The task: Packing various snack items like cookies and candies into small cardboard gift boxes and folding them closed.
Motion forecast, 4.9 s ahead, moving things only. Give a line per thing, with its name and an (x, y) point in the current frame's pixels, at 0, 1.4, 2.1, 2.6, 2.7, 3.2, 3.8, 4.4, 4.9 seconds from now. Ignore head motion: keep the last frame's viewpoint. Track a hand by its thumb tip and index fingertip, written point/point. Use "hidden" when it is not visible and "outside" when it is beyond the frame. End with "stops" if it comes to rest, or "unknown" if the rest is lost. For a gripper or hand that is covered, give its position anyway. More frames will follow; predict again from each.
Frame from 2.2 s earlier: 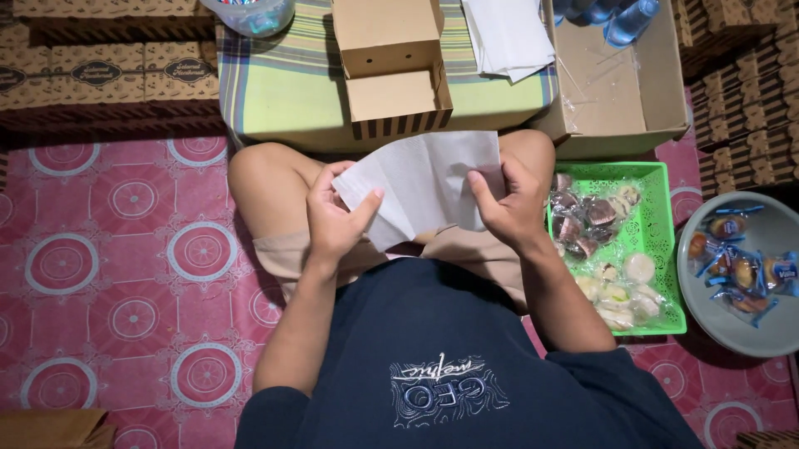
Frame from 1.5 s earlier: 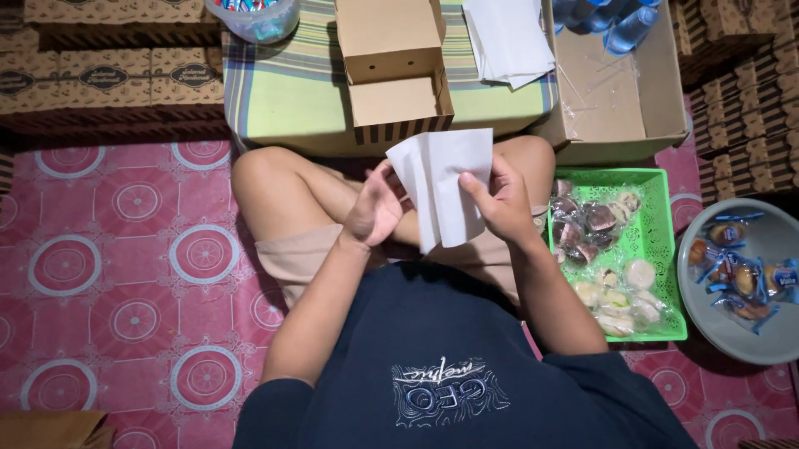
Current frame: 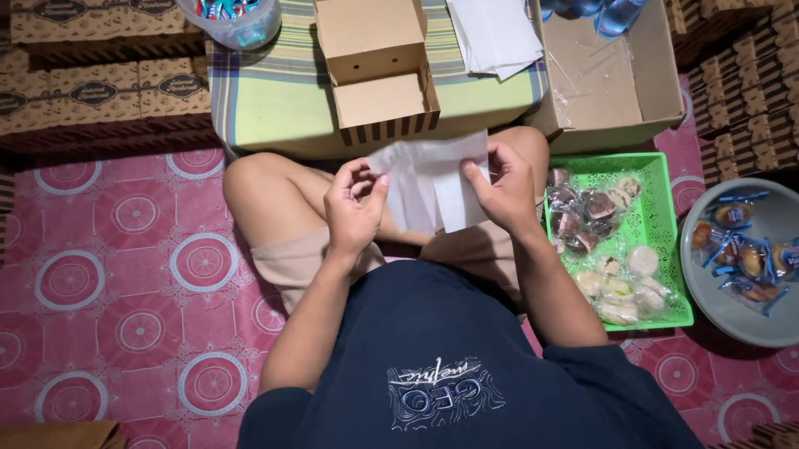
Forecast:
white paper napkin: (428, 182) (407, 171) (412, 196) (411, 189) (412, 192) (416, 192) (405, 177) (384, 153) (411, 179)
left hand: (389, 181)/(374, 161) (416, 196)/(394, 175) (394, 190)/(373, 165) (396, 186)/(376, 161) (398, 188)/(376, 162) (389, 180)/(370, 157) (415, 174)/(402, 123) (393, 123)/(387, 64) (420, 147)/(423, 79)
right hand: (463, 161)/(470, 154) (415, 219)/(414, 202) (435, 175)/(432, 174) (431, 175)/(428, 172) (432, 176)/(429, 171) (439, 167)/(436, 167) (425, 168)/(425, 170) (446, 184)/(438, 162) (430, 147)/(428, 135)

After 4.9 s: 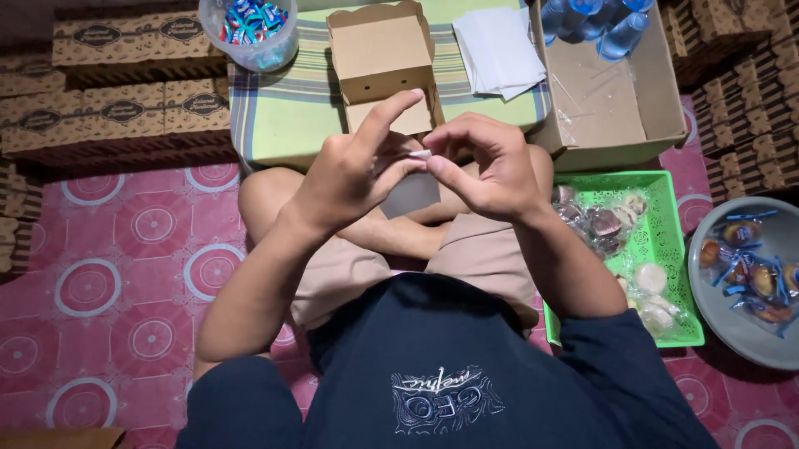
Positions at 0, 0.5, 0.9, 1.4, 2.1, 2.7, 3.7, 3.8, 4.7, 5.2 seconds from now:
white paper napkin: (411, 187) (408, 181) (413, 174) (412, 175) (412, 183) (415, 184) (421, 136) (418, 137) (412, 188) (405, 184)
left hand: (419, 158)/(421, 96) (404, 151)/(394, 100) (408, 163)/(385, 98) (417, 171)/(408, 127) (410, 172)/(401, 134) (408, 173)/(407, 134) (397, 168)/(380, 137) (388, 155)/(369, 129) (377, 170)/(358, 141) (389, 177)/(371, 149)
right hand: (429, 158)/(427, 147) (441, 149)/(439, 153) (450, 144)/(447, 145) (428, 150)/(426, 148) (431, 148)/(431, 145) (424, 150)/(421, 148) (484, 99)/(479, 105) (483, 111)/(478, 113) (420, 167)/(420, 167) (428, 170)/(422, 161)

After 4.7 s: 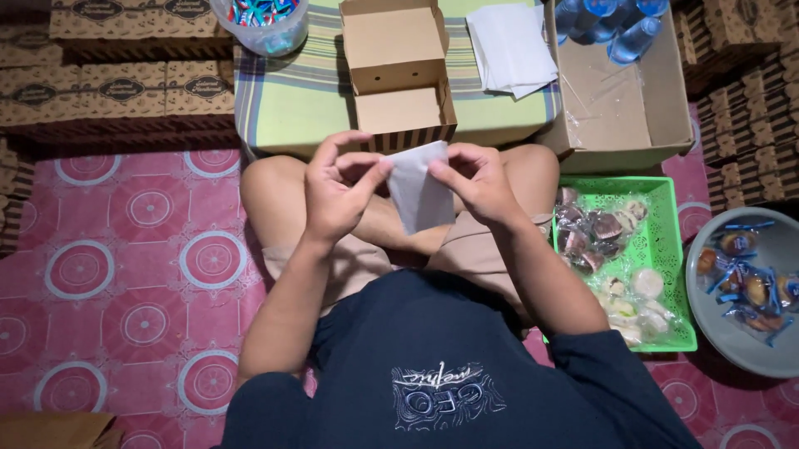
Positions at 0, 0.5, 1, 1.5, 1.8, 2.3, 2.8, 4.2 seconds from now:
white paper napkin: (421, 186) (413, 181) (414, 162) (411, 144) (412, 108) (408, 95) (415, 77) (430, 91)
left hand: (387, 167)/(368, 136) (397, 173)/(379, 144) (426, 198)/(419, 169) (404, 166)/(390, 164) (398, 155)/(384, 145) (365, 74)/(351, 28) (370, 62)/(377, 41) (417, 69)/(423, 35)
right hand: (430, 165)/(429, 165) (438, 168)/(431, 159) (419, 183)/(427, 177) (443, 124)/(444, 128) (441, 72)/(440, 71) (401, 57)/(392, 52) (386, 132)/(401, 103) (379, 149)/(410, 111)

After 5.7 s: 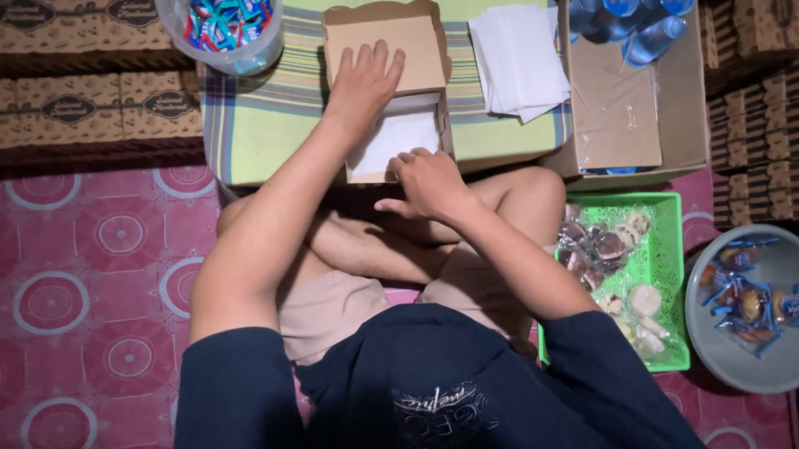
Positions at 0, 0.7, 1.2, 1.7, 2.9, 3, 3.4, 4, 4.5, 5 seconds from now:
sealed water cup with blue lid: (581, 15) (581, 15) (605, 11) (681, 47) (364, 155) (364, 156) (366, 156) stops
clear plastic straw: hidden hidden hidden hidden hidden hidden hidden hidden (604, 111) (533, 104)
left hand: (369, 100)/(395, 45) (332, 172)/(312, 144) (350, 172)/(312, 142) (348, 169)/(313, 138) (373, 195)/(342, 161) (372, 196)/(343, 163) (374, 197)/(345, 163) (358, 200)/(337, 155) (359, 201)/(340, 160) (359, 205)/(342, 160)
right hand: (380, 203)/(401, 173) (619, 64)/(644, 33) (591, 21)/(592, 4) (663, 61)/(688, 59) (359, 157)/(377, 126) (366, 154)/(377, 125) (371, 147)/(376, 129) (615, 77)/(623, 67) (604, 124)/(607, 121) (541, 99)/(532, 93)

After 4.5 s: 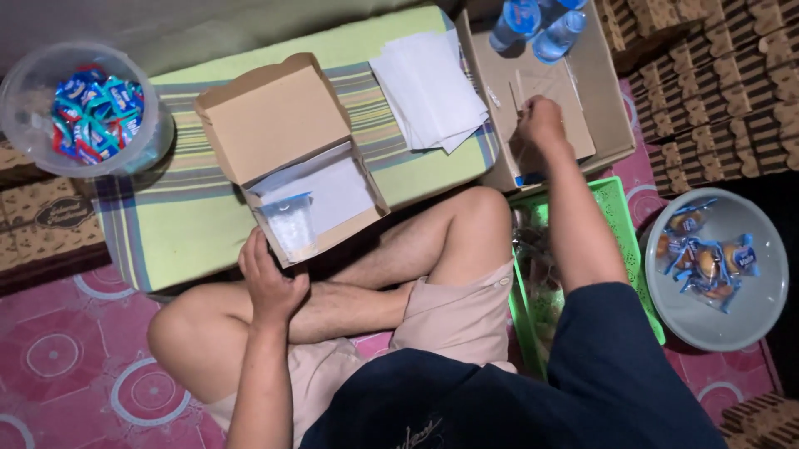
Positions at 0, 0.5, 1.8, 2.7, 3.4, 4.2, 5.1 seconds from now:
clear plastic straw: (521, 100) (439, 134) hidden hidden hidden hidden hidden
Susu Vanila bun packet: hidden hidden hidden (683, 257) (722, 259) (339, 291) (325, 304)
left hand: (300, 262)/(266, 231) (301, 266)/(268, 231) (311, 258)/(262, 233) (287, 260)/(273, 230) (284, 279)/(260, 267) (303, 295)/(298, 281) (280, 295)/(285, 291)
right hand: (524, 113)/(526, 109) (445, 128)/(435, 124) (366, 220)/(370, 202) (664, 260)/(702, 255) (729, 288)/(711, 268) (358, 273)/(353, 268) (361, 268)/(361, 270)

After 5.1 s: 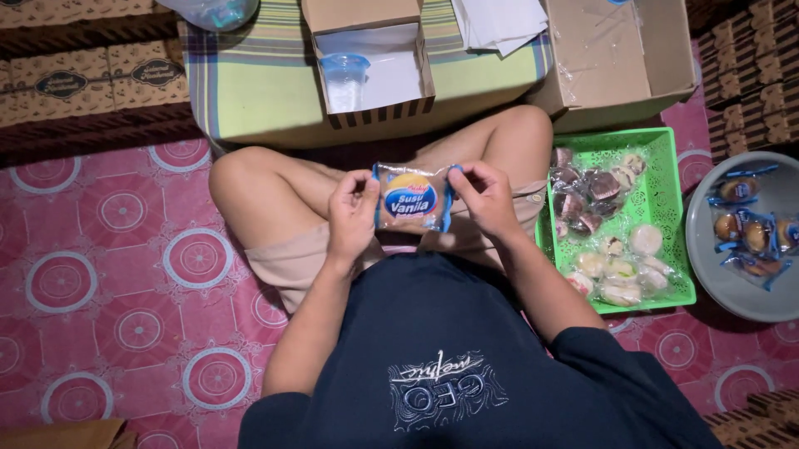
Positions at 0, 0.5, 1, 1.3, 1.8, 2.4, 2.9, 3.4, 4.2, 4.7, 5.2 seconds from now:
Susu Vanila bun packet: (411, 198) (406, 193) (392, 190) (396, 190) (408, 201) (415, 197) (407, 185) (405, 173) (387, 60) (388, 60) (396, 62)
left hand: (374, 180)/(378, 177) (359, 178)/(365, 177) (351, 176)/(355, 174) (353, 178)/(356, 175) (366, 186)/(366, 178) (372, 189)/(373, 183) (362, 182)/(363, 183) (354, 148)/(355, 142) (355, 61)/(345, 21) (364, 58)/(363, 58) (382, 79)/(376, 57)
right hand: (452, 171)/(450, 174) (447, 179)/(447, 163) (428, 213)/(431, 166) (437, 208)/(437, 167) (450, 174)/(450, 168) (451, 177)/(453, 171) (445, 170)/(448, 168) (427, 179)/(427, 163) (419, 44)/(426, 38) (414, 41)/(418, 44) (420, 66)/(414, 44)

